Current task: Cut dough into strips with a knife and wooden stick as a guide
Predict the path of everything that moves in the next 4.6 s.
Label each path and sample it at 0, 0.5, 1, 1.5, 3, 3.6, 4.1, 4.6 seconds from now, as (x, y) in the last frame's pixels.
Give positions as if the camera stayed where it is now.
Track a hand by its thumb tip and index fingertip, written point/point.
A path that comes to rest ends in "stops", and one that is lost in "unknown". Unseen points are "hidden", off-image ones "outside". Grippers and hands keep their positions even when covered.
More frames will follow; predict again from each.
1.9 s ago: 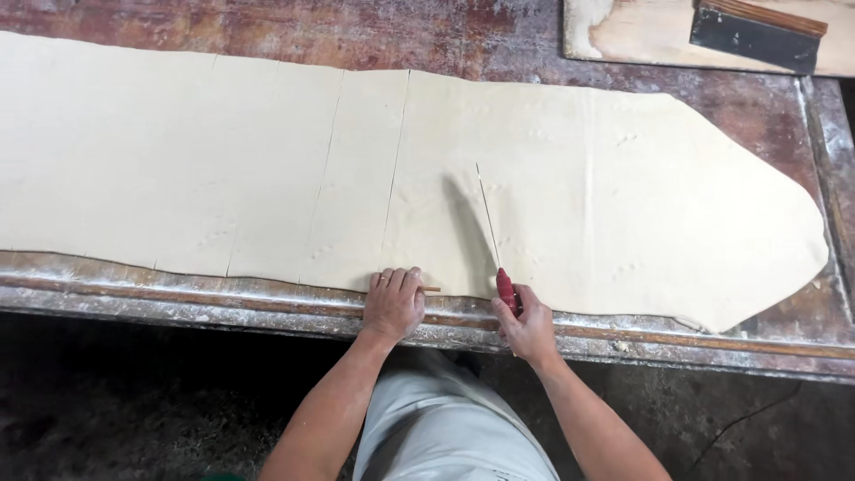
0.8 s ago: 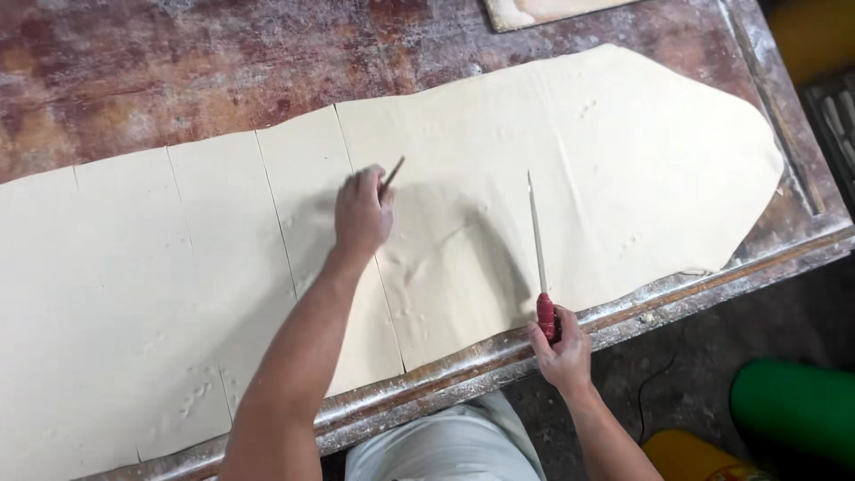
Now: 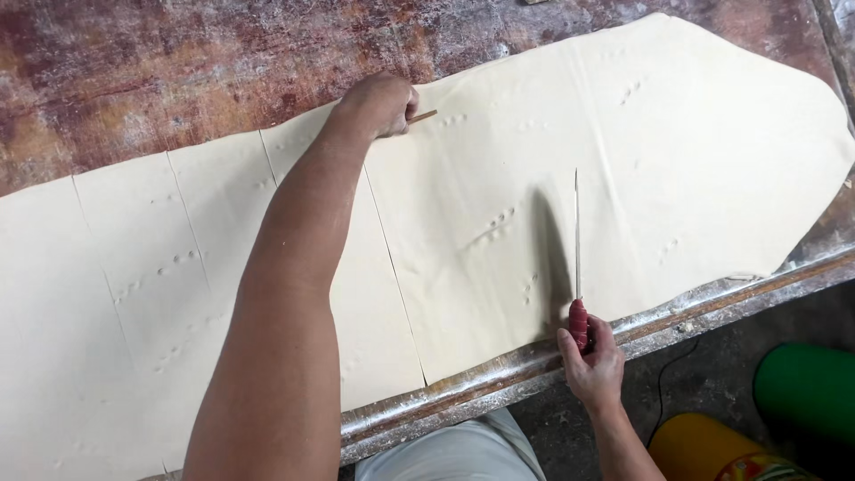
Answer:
long knife with red handle: (577, 267) (571, 249) (464, 164) (460, 155) (494, 262) (541, 414) (563, 472) outside
short wooden stick: (403, 123) (406, 123) (398, 127) (398, 127) (444, 270) (482, 375) (533, 431) (546, 447)
left hand: (406, 136)/(407, 127) (402, 130)/(409, 129) (428, 244)/(432, 206) (421, 217)/(423, 195) (439, 273)/(435, 270) (480, 374)/(480, 370) (526, 426)/(548, 394) (550, 448)/(555, 412)
right hand: (561, 335)/(576, 323) (542, 294)/(540, 282) (469, 217)/(478, 192) (470, 212)/(471, 180) (504, 319)/(500, 282) (553, 470)/(545, 416) outside/(566, 470) outside

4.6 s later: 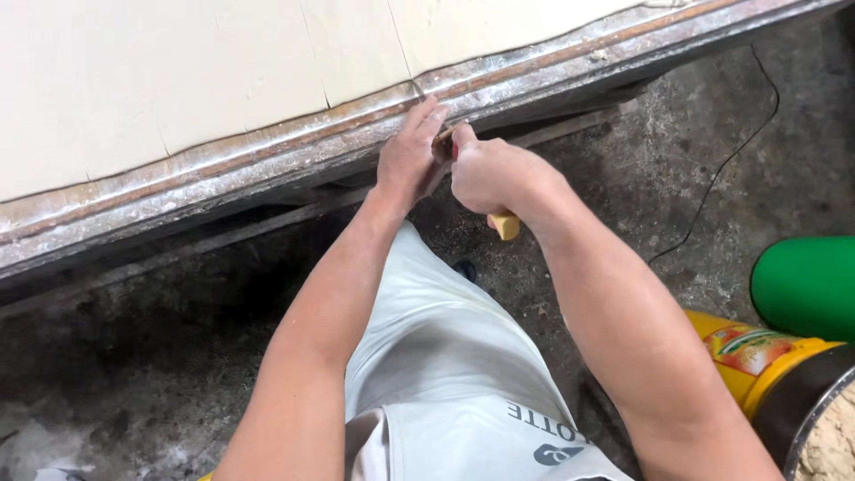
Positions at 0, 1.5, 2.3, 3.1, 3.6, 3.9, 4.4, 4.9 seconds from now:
long knife with red handle: (446, 136) outside outside outside outside outside (505, 53) (524, 82)
short wooden stick: (436, 140) outside outside outside outside outside (475, 50) (495, 80)
left hand: (442, 146)/(446, 106) outside outside outside outside outside (471, 57)/(488, 26) (482, 96)/(505, 49)
right hand: (469, 167)/(465, 144) outside outside outside outside outside (514, 96)/(513, 80) (536, 119)/(531, 108)

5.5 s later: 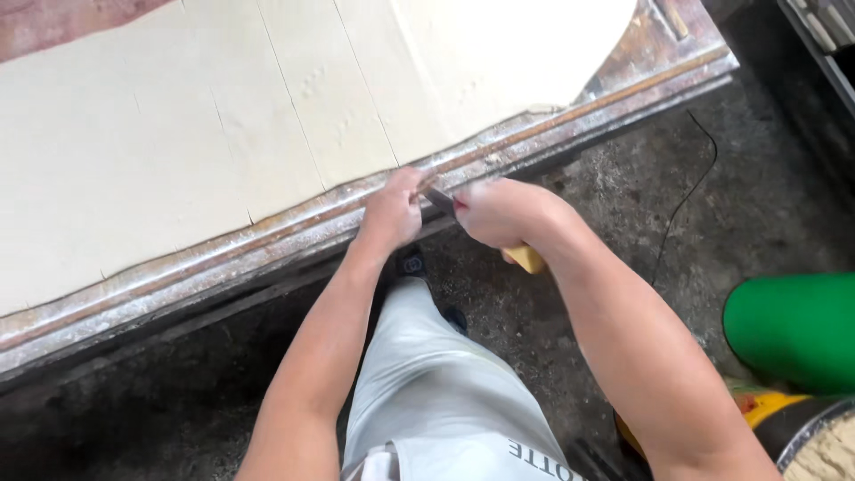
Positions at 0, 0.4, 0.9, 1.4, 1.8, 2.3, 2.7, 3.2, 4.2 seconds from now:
long knife with red handle: (446, 202) (429, 65) outside outside outside outside outside (425, 23) (484, 155)
short wooden stick: (414, 191) (364, 87) (365, 7) outside outside outside outside (399, 45) (450, 139)
left hand: (418, 197)/(432, 176) (366, 97)/(358, 79) (366, 18)/(362, 3) outside outside outside outside (399, 54)/(402, 34) (447, 152)/(465, 121)
right hand: (476, 218)/(475, 228) (436, 110)/(450, 94) (401, 13)/(415, 2) outside (411, 6)/outside (407, 1)/outside outside (434, 62)/(437, 47) (501, 196)/(497, 173)

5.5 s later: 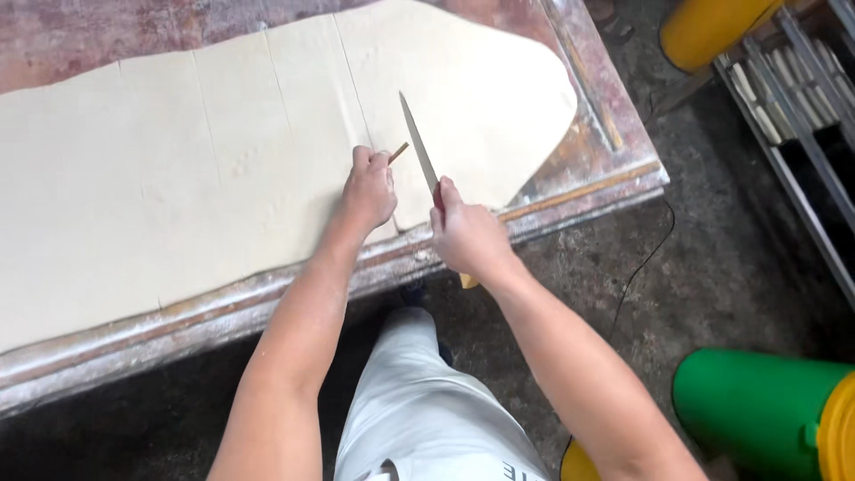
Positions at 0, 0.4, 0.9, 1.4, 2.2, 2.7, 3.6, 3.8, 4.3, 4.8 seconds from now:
long knife with red handle: (427, 171) (423, 69) (431, 41) (418, 43) (414, 31) (410, 32) (465, 163) (481, 200) (511, 241) (535, 250)
short wooden stick: (387, 162) (395, 96) (384, 49) (385, 55) (388, 54) (383, 55) (429, 138) (449, 164) (472, 207) (480, 227)
left hand: (387, 172)/(391, 159) (393, 102)/(393, 94) (379, 64)/(382, 54) (380, 74)/(380, 63) (383, 69)/(383, 56) (378, 70)/(378, 60) (422, 142)/(424, 140) (444, 176)/(451, 167) (463, 228)/(481, 185) (472, 246)/(489, 210)
right hand: (429, 211)/(442, 184) (429, 110)/(444, 96) (435, 81)/(447, 58) (423, 85)/(432, 67) (421, 58)/(429, 49) (418, 71)/(422, 57) (476, 201)/(478, 175) (494, 244)/(492, 215) (529, 276)/(519, 245) (576, 282)/(562, 282)

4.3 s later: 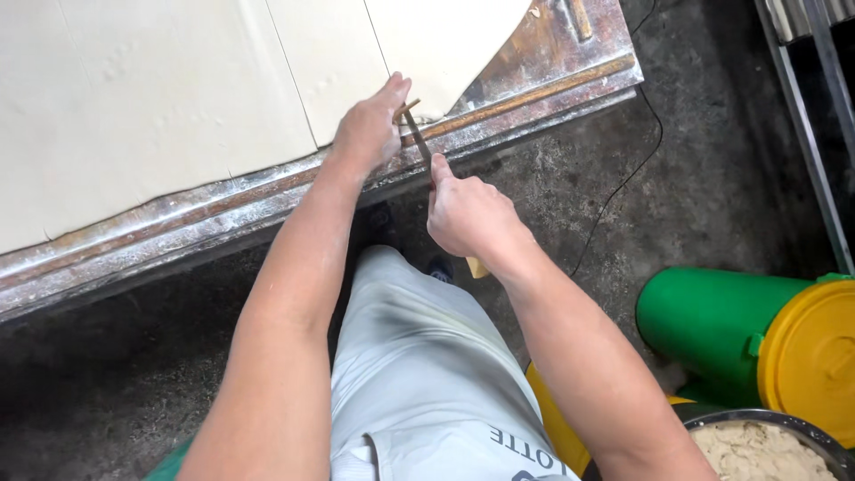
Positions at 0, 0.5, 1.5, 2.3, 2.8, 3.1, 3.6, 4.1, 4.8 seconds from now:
long knife with red handle: (423, 150) (444, 158) outside outside outside outside outside outside outside
short wooden stick: (398, 112) (408, 137) outside outside outside outside outside outside outside
left hand: (388, 138)/(408, 83) (399, 159)/(420, 115) (371, 24)/(368, 3) outside outside outside outside outside outside
right hand: (439, 191)/(439, 155) (490, 197)/(480, 197) (442, 58)/(458, 32) outside outside outside outside outside (461, 23)/outside

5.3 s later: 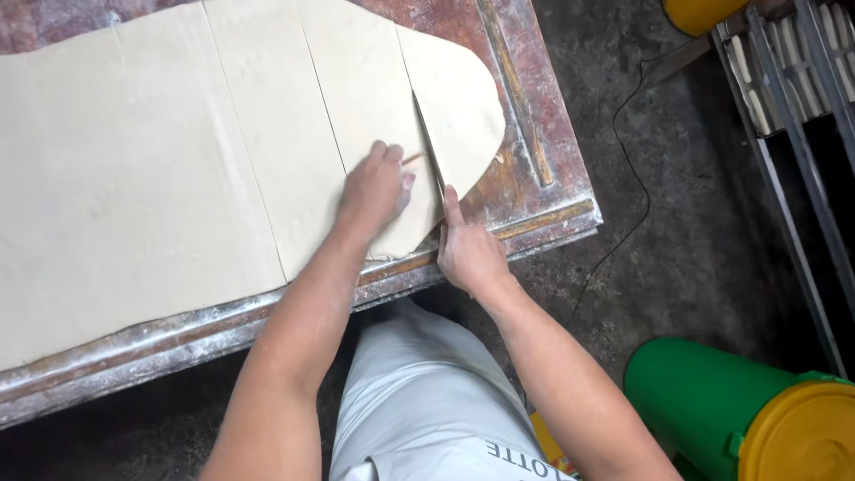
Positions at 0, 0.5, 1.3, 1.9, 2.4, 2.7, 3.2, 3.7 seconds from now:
long knife with red handle: (437, 171) (454, 213) (504, 276) (510, 176) (525, 127) (525, 96) (529, 110) (558, 147)
short wooden stick: (398, 164) (425, 198) (422, 187) (454, 166) (480, 144) (472, 142) (480, 170) (472, 211)
left hand: (413, 185)/(405, 170) (437, 215)/(426, 195) (433, 197)/(421, 186) (471, 185)/(466, 170) (487, 147)/(473, 141) (492, 147)/(476, 140) (485, 176)/(476, 176) (485, 192)/(458, 203)
right hand: (444, 226)/(447, 188) (466, 269)/(465, 229) (531, 341)/(519, 293) (536, 230)/(533, 196) (577, 154)/(554, 131) (578, 125)/(553, 102) (591, 122)/(558, 107) (626, 131)/(579, 133)

